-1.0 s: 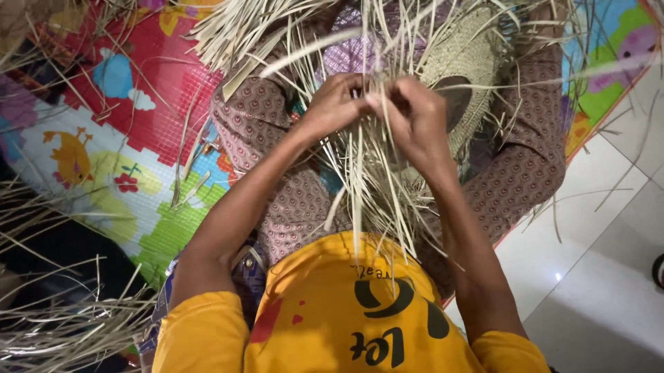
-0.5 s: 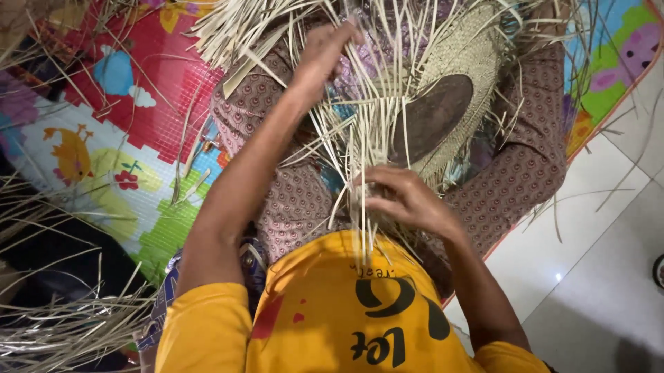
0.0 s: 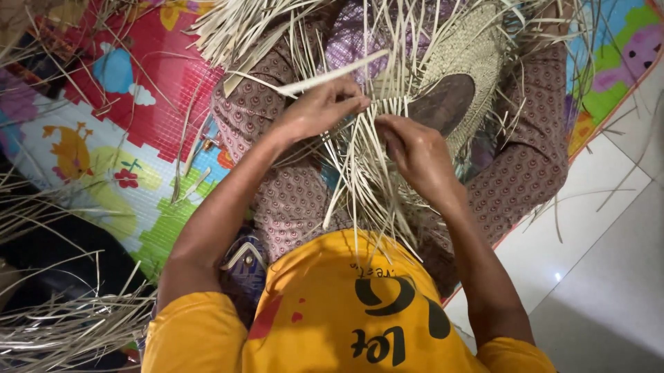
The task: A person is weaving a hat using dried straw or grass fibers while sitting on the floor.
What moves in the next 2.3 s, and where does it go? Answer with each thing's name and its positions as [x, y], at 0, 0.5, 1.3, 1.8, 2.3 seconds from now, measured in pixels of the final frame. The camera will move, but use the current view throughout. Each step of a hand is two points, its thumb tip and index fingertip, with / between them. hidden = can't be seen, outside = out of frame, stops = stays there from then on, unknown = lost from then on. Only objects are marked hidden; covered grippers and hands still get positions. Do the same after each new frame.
left hand: [359, 106]/[356, 115] [358, 100]/[360, 99] [362, 104]/[364, 88] [364, 108]/[358, 100] [364, 105]/[364, 85]
right hand: [388, 135]/[380, 122] [385, 118]/[380, 104] [379, 99]/[373, 93] [365, 98]/[363, 96] [368, 95]/[367, 99]

